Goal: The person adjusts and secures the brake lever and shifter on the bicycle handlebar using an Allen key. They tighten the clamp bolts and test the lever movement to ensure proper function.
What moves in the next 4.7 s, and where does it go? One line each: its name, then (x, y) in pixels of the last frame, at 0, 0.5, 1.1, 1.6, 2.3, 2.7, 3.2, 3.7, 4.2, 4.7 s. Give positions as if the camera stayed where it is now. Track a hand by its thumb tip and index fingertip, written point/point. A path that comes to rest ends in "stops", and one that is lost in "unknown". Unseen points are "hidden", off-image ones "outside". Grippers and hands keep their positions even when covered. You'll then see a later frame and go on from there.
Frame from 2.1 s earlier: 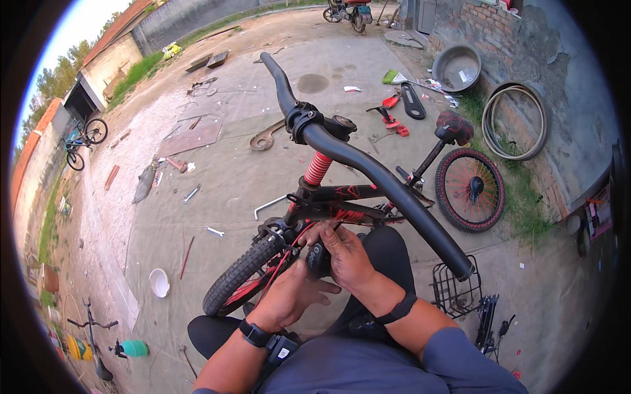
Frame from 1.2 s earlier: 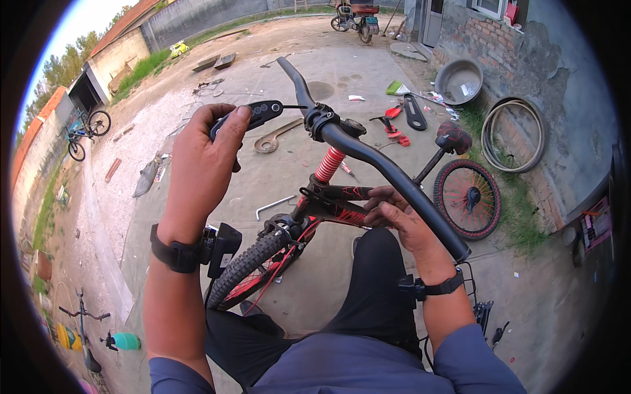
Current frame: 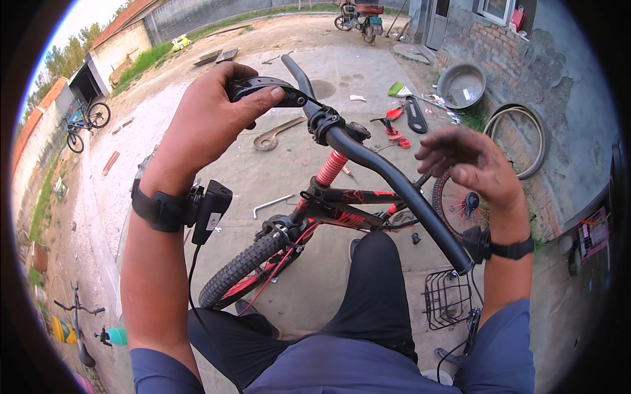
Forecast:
black folding hex key multi-tool: (266, 92) (272, 81) (271, 74) (280, 87) (281, 69) (279, 72) (288, 80) (282, 107) (296, 127) (289, 110)
left hand: (281, 91)/(260, 88) (262, 100)/(271, 52) (266, 85)/(269, 35) (261, 97)/(276, 72) (280, 83)/(264, 69) (277, 88)/(274, 52) (273, 95)/(281, 48) (261, 127)/(287, 98) (304, 162)/(297, 117) (283, 143)/(271, 124)
right hand: (456, 178)/(426, 138) (307, 100)/(291, 63) (272, 111)/(270, 92) (288, 109)/(276, 94) (278, 113)/(282, 88) (294, 104)/(285, 90) (293, 118)/(286, 96) (312, 122)/(292, 109) (317, 109)/(306, 103) (315, 114)/(309, 105)

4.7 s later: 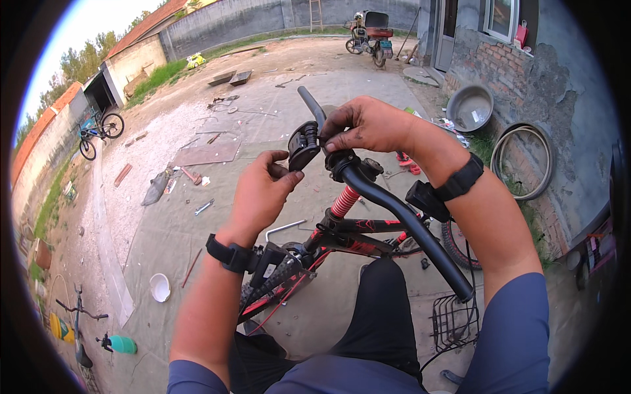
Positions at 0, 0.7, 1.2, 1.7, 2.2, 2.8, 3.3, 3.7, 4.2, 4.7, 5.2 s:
black folding hex key multi-tool: (304, 146) (323, 115) (357, 127) (308, 159) (305, 136) (335, 107) (328, 169) (305, 150) (324, 116) (333, 156) (311, 151)
left hand: (297, 177)/(285, 157) (331, 102)/(310, 94) (351, 148)/(370, 98) (324, 174)/(300, 135) (289, 144)/(281, 134) (340, 120)/(319, 83) (317, 187)/(342, 135) (304, 178)/(282, 165) (321, 91)/(313, 89) (357, 159)/(353, 121) (308, 168)/(293, 160)

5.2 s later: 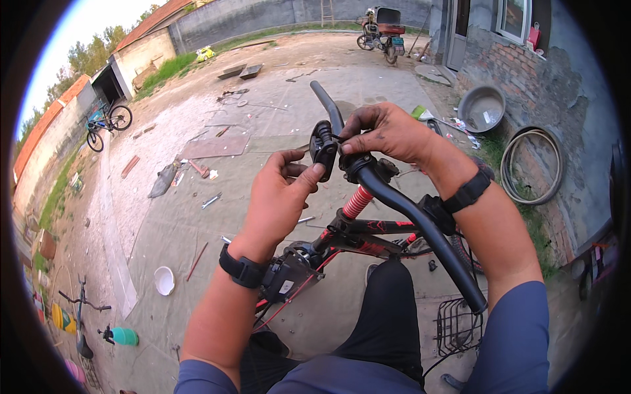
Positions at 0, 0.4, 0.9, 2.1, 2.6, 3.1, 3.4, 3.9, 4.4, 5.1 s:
black folding hex key multi-tool: (323, 149) (325, 129) (349, 106) (324, 146) (342, 118) (348, 110) (352, 104) (365, 166) (322, 154) (334, 120)
left hand: (320, 167)/(304, 158) (301, 116)/(306, 111) (362, 121)/(337, 81) (311, 152)/(311, 152) (350, 101)/(328, 89) (354, 113)/(335, 83) (353, 120)/(347, 76) (351, 172)/(390, 139) (318, 165)/(301, 157) (342, 102)/(328, 102)

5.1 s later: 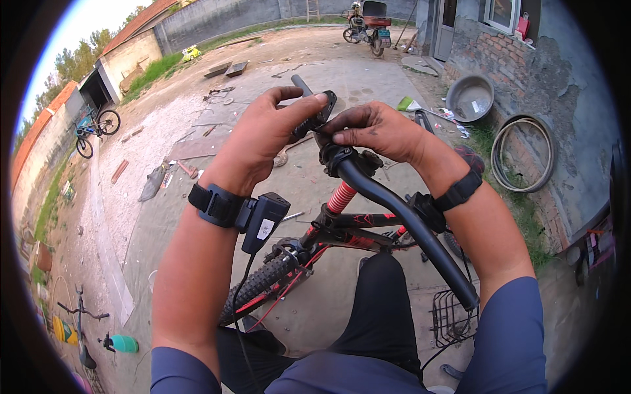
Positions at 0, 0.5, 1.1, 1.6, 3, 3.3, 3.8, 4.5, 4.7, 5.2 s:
black folding hex key multi-tool: (314, 113) (334, 140) (304, 141) (310, 119) (309, 116) (336, 103) (302, 147) (293, 140) (293, 134) (309, 105)
left hand: (320, 94)/(308, 95) (358, 155)/(355, 112) (299, 153)/(289, 149) (299, 100)/(294, 104) (287, 123)/(296, 109) (344, 102)/(330, 84) (314, 143)/(289, 105) (296, 168)/(286, 130) (285, 161)/(276, 141) (315, 83)/(300, 74)

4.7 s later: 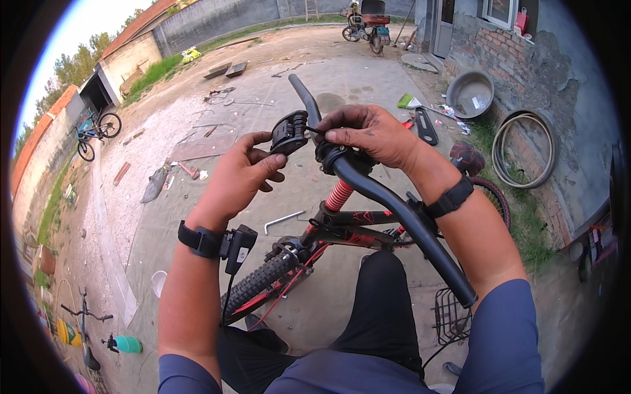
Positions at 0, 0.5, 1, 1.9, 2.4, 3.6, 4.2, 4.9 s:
black folding hex key multi-tool: (289, 133) (304, 104) (339, 113) (322, 149) (302, 153) (291, 139) (278, 148) (296, 147)
left hand: (282, 160)/(273, 140) (309, 83)/(295, 74) (319, 138)/(346, 86) (352, 162)/(292, 118) (325, 183)/(287, 127) (305, 167)/(302, 119) (297, 146)/(282, 126) (322, 160)/(298, 128)

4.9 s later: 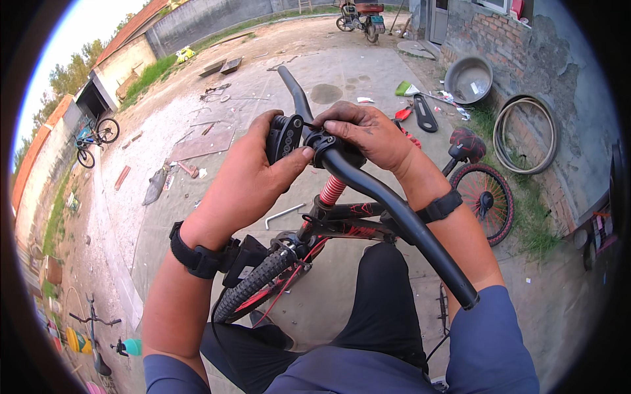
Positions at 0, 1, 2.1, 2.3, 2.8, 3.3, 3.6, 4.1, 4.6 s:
black folding hex key multi-tool: (284, 141) (275, 144) (285, 140) (277, 138) (268, 141) (278, 144) (284, 139) (282, 141) (266, 139)
left hand: (311, 152)/(285, 121) (299, 142)/(280, 128) (311, 155)/(289, 113) (294, 151)/(287, 95) (290, 133)/(274, 113) (304, 134)/(283, 121) (309, 142)/(283, 114) (303, 158)/(290, 107) (287, 149)/(277, 110)

